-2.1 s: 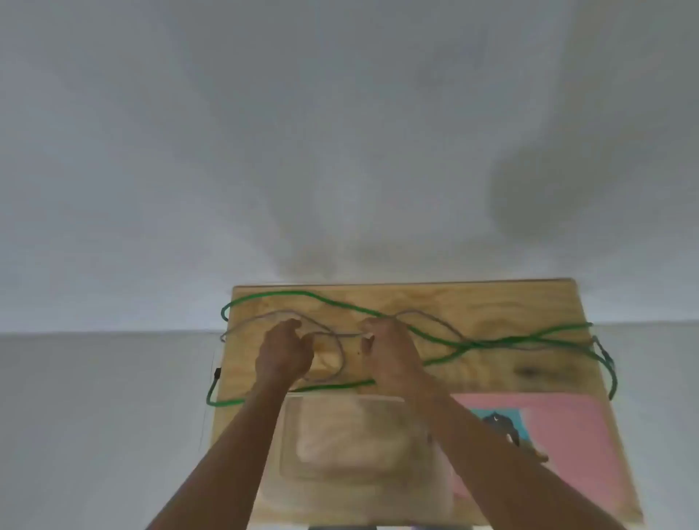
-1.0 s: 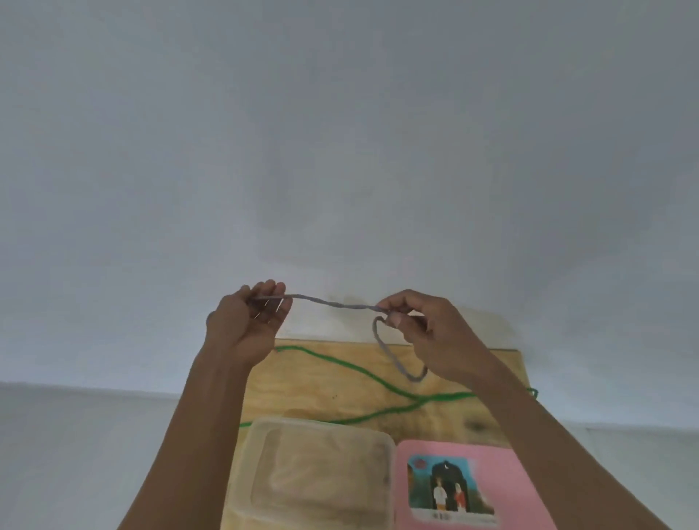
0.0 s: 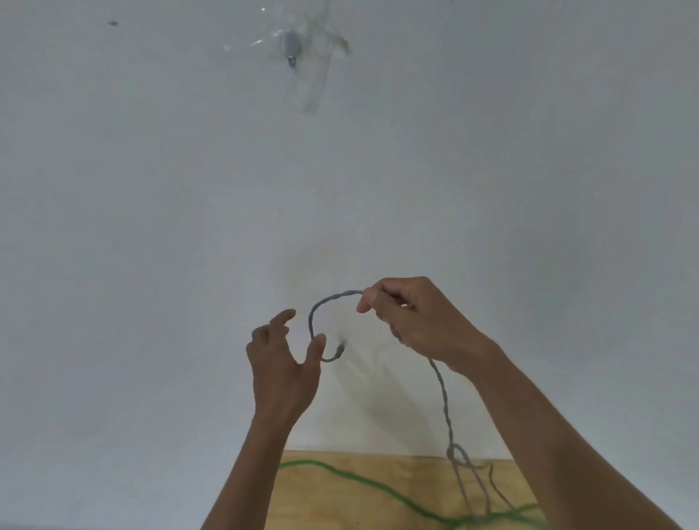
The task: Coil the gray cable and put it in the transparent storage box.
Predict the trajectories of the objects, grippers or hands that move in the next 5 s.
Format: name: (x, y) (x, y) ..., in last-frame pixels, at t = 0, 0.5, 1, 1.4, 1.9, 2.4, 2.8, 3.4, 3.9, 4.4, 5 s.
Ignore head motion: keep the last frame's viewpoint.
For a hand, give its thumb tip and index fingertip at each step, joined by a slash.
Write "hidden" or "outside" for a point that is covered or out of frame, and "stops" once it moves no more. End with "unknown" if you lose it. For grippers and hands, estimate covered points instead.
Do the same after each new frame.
gray cable: (442, 393) (422, 376) (416, 398) (418, 416) (355, 352) (363, 359) (391, 349) (385, 309) (376, 315) (425, 345) (351, 283)
left hand: (321, 334)/(305, 318) (331, 313)/(346, 341) (386, 342)/(403, 361) (379, 332)/(399, 332) (357, 310)/(379, 309) (363, 332)/(374, 362) (382, 309)/(429, 348) (385, 273)/(406, 282) (380, 282)/(395, 298) (426, 297)/(460, 349) (346, 253)/(363, 249)
right hand: (371, 286)/(363, 310) (393, 282)/(389, 260) (333, 329)/(332, 339) unknown

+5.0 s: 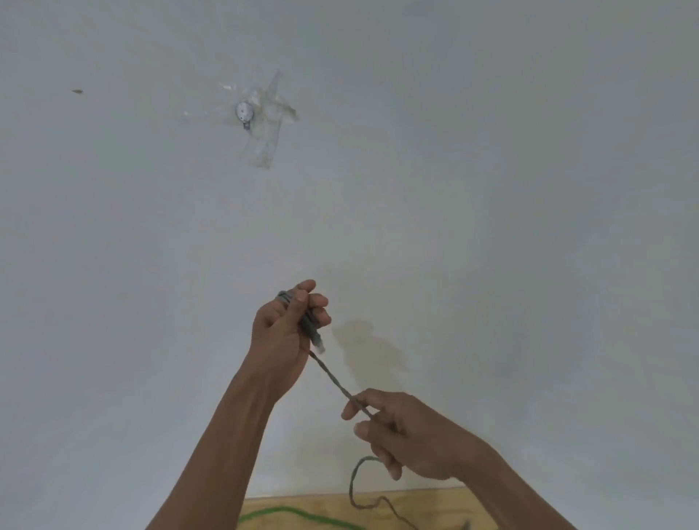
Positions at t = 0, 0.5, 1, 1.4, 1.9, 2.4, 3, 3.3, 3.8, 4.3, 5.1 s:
gray cable: (306, 320) (347, 394) (313, 334) (308, 326) (259, 283) (282, 310) (296, 315) (324, 335) (364, 367) (326, 339) (352, 356)
left hand: (301, 292)/(317, 287) (355, 351)/(373, 401) (310, 296)/(337, 324) (305, 281)/(335, 323) (248, 241)/(282, 264) (282, 280)/(304, 282) (312, 307)/(324, 301) (340, 330)/(353, 346) (354, 318)/(407, 360) (342, 324)/(363, 340) (335, 303)/(404, 347)
right hand: (360, 422)/(351, 424) (381, 331)/(378, 327) (382, 362)/(380, 366) (409, 338)/(409, 371) (403, 350)/(396, 382) (372, 394)/(385, 425) (356, 444)/(370, 442) (381, 355)/(385, 360) (365, 358)/(352, 376) (353, 400)/(370, 418) (345, 367)/(354, 399)

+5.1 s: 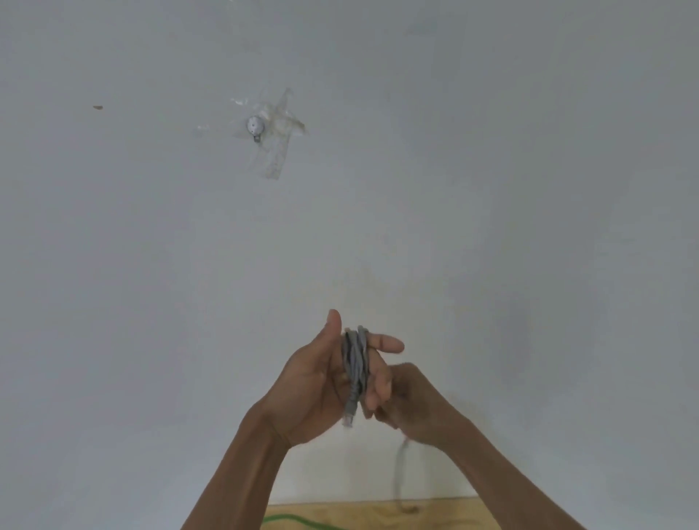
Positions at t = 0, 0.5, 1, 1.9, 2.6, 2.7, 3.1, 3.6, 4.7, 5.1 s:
gray cable: (356, 363) (346, 369) (381, 391) (355, 390) (374, 401) (378, 391) (364, 368) (366, 368) (369, 391) (370, 392)
left hand: (340, 310)/(407, 354) (334, 316)/(381, 358) (347, 330)/(431, 399) (354, 332)/(387, 405) (373, 342)/(390, 423) (377, 338)/(391, 415) (406, 344)/(372, 401) (410, 349)/(384, 402) (336, 336)/(337, 388) (327, 333)/(332, 390)
right hand: (349, 374)/(358, 405) (362, 395)/(366, 403) (368, 340)/(369, 349) (365, 379)/(366, 379) (377, 348)/(381, 368) (378, 342)/(381, 363) (370, 346)/(375, 353) (375, 332)/(378, 352) (386, 345)/(387, 357) (385, 347)/(385, 352)

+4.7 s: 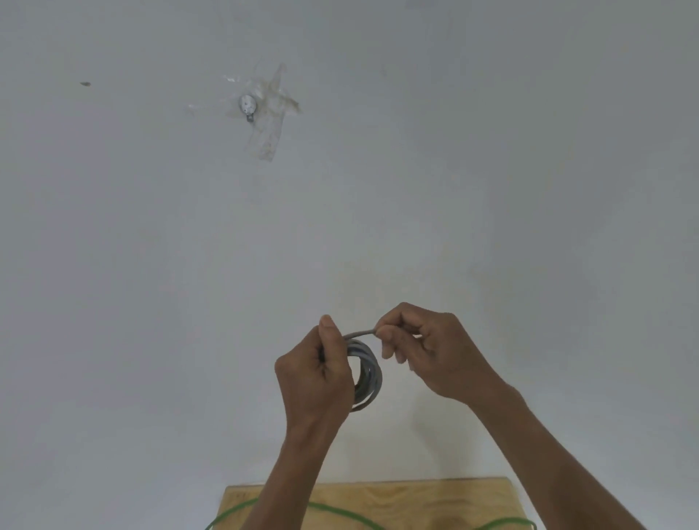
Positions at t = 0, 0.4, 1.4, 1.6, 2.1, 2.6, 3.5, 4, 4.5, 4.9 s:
gray cable: (362, 373) (362, 374) (343, 376) (340, 381) (341, 393) (343, 378) (339, 379) (318, 389) (320, 415) (309, 451)
left hand: (329, 318)/(329, 370) (320, 316)/(324, 372) (305, 322)/(332, 339) (311, 322)/(329, 363) (319, 335)/(325, 391) (308, 323)/(338, 364) (310, 328)/(331, 368) (288, 340)/(311, 378) (290, 365)/(316, 405) (283, 402)/(304, 436)
right hand: (380, 329)/(380, 340) (378, 330)/(379, 335) (357, 366)/(337, 377) (360, 374)/(336, 364) (334, 347)/(339, 347) (346, 353)/(346, 354) (330, 392)/(320, 358) (343, 419)/(322, 383) (337, 421)/(342, 433) (323, 459)/(319, 449)

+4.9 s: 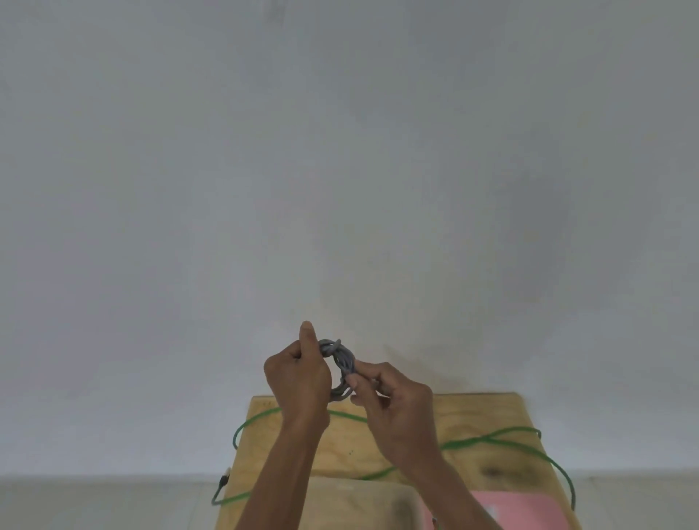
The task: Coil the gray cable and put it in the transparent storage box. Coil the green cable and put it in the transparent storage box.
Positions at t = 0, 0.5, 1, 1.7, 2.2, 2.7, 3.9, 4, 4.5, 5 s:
gray cable: (337, 369) (318, 450) (319, 521) (302, 519) (299, 516) (296, 520) (296, 520) (296, 520) (296, 520) hidden
green cable: (453, 445) (453, 445) (453, 445) (453, 445) (453, 445) (453, 445) (435, 445) (433, 440) (417, 378) (384, 407)
left hand: (308, 322)/(334, 356) (290, 416)/(313, 445) (272, 479)/(279, 470) (282, 512)/(279, 480) (279, 507)/(278, 479) (275, 501)/(276, 475) (298, 411)/(298, 408) (304, 402)/(305, 401) (274, 363)/(270, 384) (289, 301)/(305, 333)
right hand: (353, 378)/(349, 368) (330, 461)/(331, 454) (330, 529)/(331, 524) (313, 523)/(309, 517) (287, 529)/(303, 512) outside/(321, 495) (350, 432)/(356, 410) (344, 420)/(346, 394) (325, 324)/(325, 324) (312, 293)/(298, 292)

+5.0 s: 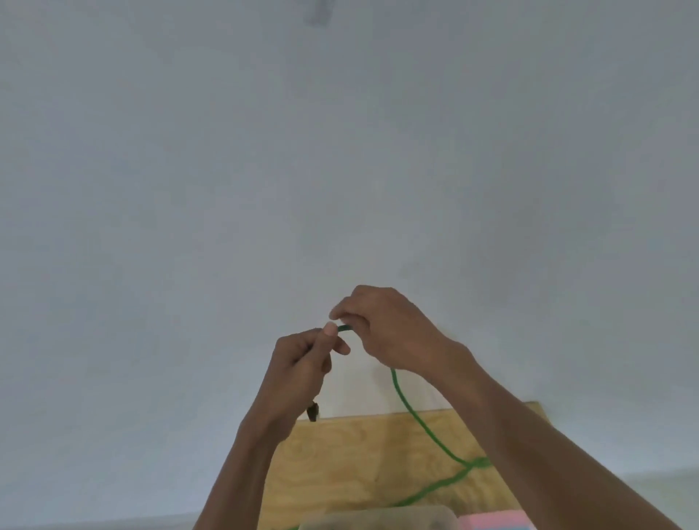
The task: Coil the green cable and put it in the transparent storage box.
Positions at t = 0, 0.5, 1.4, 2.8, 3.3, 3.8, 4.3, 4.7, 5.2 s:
green cable: (426, 429) (488, 343) (401, 250) (432, 190) (427, 241) (441, 258) (414, 224) (406, 205) (410, 259)
left hand: (330, 322)/(347, 355) (433, 280)/(458, 310) (409, 173)/(435, 190) (451, 205)/(460, 266) (517, 215)/(508, 245) (532, 230)/(534, 242) (481, 220)/(484, 187) (456, 180)/(470, 183) (428, 233)/(431, 264)
right hand: (349, 312)/(332, 311) (419, 252)/(412, 248) (417, 265)/(421, 292) (439, 195)/(442, 181) (459, 224)/(443, 234) (456, 220)/(455, 227) (454, 249)/(439, 252) (436, 263)/(422, 267) (467, 242)/(453, 237)

